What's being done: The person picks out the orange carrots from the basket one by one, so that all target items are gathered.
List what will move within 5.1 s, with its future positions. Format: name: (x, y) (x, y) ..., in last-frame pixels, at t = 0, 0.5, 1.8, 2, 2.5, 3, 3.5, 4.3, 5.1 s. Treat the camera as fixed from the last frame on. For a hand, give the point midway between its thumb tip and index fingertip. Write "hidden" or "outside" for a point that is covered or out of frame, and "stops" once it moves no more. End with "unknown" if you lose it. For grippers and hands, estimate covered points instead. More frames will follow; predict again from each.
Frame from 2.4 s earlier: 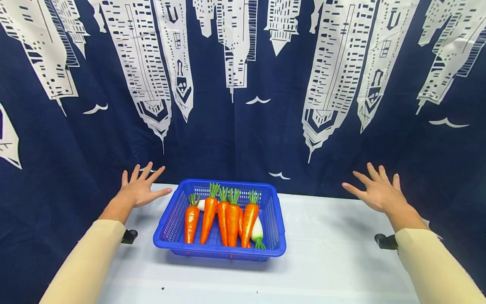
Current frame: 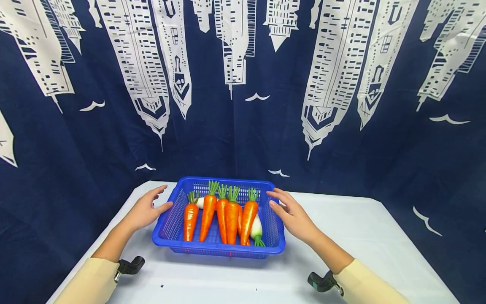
right hand: (274, 199) (265, 196) (251, 201) (251, 202) (251, 205) (252, 205) (252, 207) (251, 207) (255, 199)

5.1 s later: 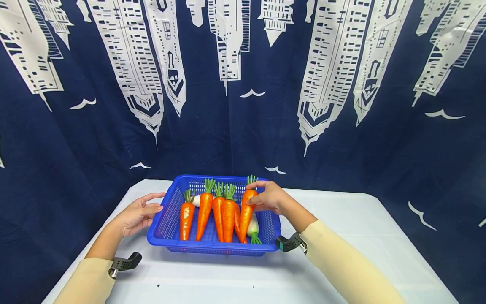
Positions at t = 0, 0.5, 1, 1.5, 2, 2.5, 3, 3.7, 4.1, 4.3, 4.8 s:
orange carrot with green top: (248, 208) (252, 204) (258, 201) (267, 201) (276, 203) (287, 207) (290, 214) (291, 222) stops
right hand: (252, 196) (257, 190) (264, 187) (272, 186) (281, 189) (291, 193) (296, 201) (295, 211) stops

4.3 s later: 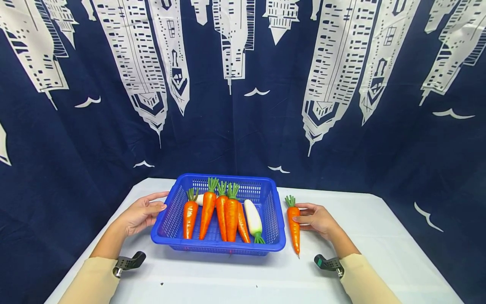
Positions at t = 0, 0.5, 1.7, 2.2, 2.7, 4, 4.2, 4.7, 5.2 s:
right hand: (298, 213) (300, 214) (300, 213) (300, 211) (296, 204) (263, 200) (258, 200) (243, 200) (235, 203)

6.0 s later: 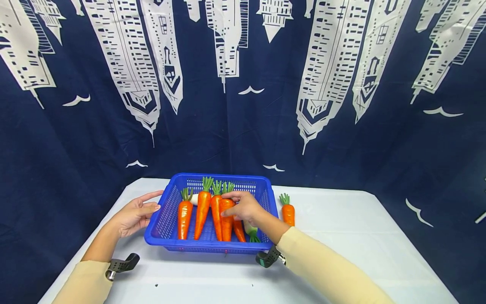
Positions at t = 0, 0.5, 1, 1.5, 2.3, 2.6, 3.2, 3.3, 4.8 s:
orange carrot with green top: (227, 214) (227, 213) (228, 212) (229, 210) (236, 203) (242, 201) (254, 197) (256, 197) (293, 199)
right hand: (226, 207) (226, 207) (228, 206) (231, 202) (239, 190) (246, 189) (259, 183) (261, 183) (298, 186)

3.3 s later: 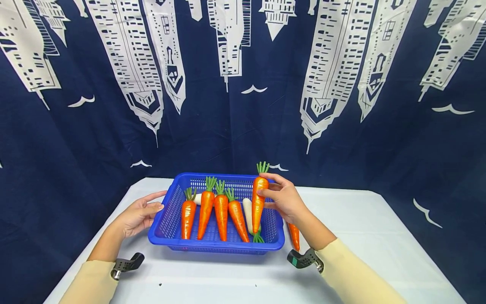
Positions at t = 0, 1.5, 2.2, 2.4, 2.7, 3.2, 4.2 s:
orange carrot with green top: (259, 197) (297, 200) (307, 214) (307, 216) (307, 218) stops
right hand: (264, 183) (302, 186) (310, 201) (311, 203) stops

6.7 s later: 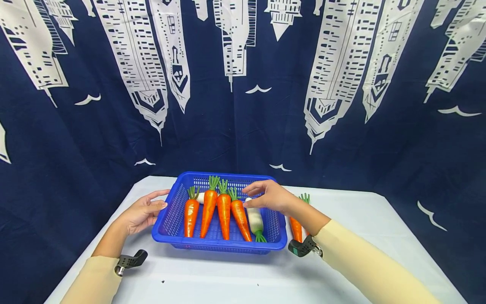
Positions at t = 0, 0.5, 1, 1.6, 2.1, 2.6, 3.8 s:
orange carrot with green top: (239, 215) (239, 215) (239, 215) (240, 215) (239, 216) (241, 213) (248, 204)
right hand: (249, 200) (243, 200) (240, 204) (239, 207) (239, 209) (241, 207) (248, 192)

